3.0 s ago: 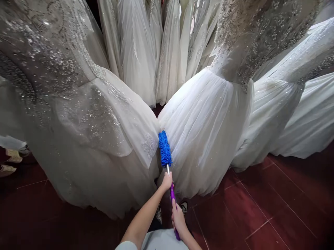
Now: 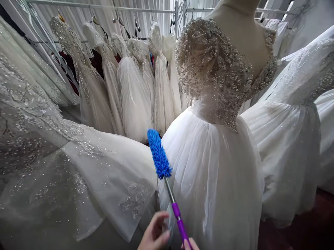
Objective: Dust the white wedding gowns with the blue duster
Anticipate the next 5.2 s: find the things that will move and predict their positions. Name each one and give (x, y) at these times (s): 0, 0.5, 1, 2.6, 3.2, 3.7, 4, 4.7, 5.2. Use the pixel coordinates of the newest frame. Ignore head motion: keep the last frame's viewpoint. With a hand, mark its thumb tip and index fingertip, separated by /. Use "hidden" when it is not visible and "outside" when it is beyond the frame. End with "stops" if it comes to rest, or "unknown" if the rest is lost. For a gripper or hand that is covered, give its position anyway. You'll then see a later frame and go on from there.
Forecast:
blue duster with purple handle: hidden hidden (206, 202) outside (268, 232) outside (273, 210) outside (292, 234)

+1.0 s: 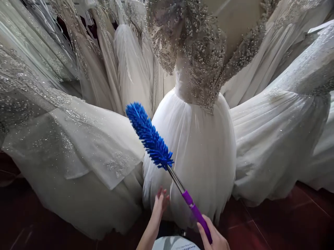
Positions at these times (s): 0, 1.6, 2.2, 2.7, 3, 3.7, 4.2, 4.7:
blue duster with purple handle: (171, 171) (206, 241) (219, 200) (210, 218) (224, 183) (265, 226) (240, 206) outside
left hand: (165, 188)/(166, 185) (207, 224)/(211, 237) (224, 191)/(224, 197) (208, 203)/(209, 206) (225, 173)/(230, 175) (252, 211)/(259, 219) (235, 195)/(238, 200) (244, 234)/(251, 238)
right hand: (202, 225)/(201, 214) outside (266, 244)/(257, 238) (254, 235)/(253, 242) (269, 211)/(262, 213) (311, 228)/(306, 229) (292, 238)/(285, 236) outside

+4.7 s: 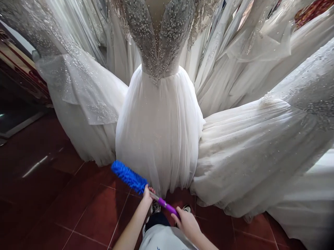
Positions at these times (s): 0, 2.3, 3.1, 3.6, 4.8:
blue duster with purple handle: (149, 192) (242, 137) (203, 156) (206, 118) (200, 177)
left hand: (149, 183)/(150, 185) (261, 147)/(248, 143) (205, 166)/(204, 164) (212, 126)/(210, 130) (204, 182)/(203, 186)
right hand: (174, 213)/(175, 213) (264, 180)/(253, 176) (200, 176)/(196, 180) (206, 154)/(203, 153) unknown

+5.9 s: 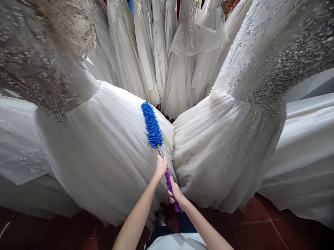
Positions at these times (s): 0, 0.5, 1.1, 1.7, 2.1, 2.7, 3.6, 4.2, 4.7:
blue duster with purple handle: (159, 149) (184, 143) (154, 138) (184, 145) (143, 122) (186, 155) (180, 158) (195, 147) (192, 173)
left hand: (166, 157)/(164, 158) (191, 150)/(188, 153) (162, 143)/(160, 145) (191, 151)/(188, 154) (153, 126)/(150, 130) (194, 159)/(191, 162) (181, 158)/(181, 166) (197, 152)/(196, 158) (200, 182)/(202, 187)
right hand: (171, 176)/(165, 187) (195, 172)/(191, 179) (168, 160)/(165, 166) (195, 170)/(191, 175) (162, 145)/(159, 151) (199, 179)/(195, 187) (178, 181)/(177, 187) (191, 178)/(188, 180) (209, 222)/(209, 221)

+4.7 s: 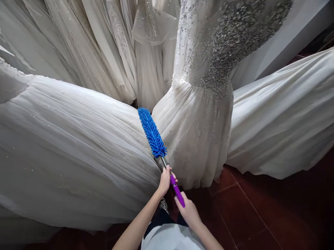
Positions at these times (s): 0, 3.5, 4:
blue duster with purple handle: (163, 159) (212, 132) (217, 133)
right hand: (178, 197)/(179, 197) (243, 150)/(242, 158) (250, 144)/(251, 151)

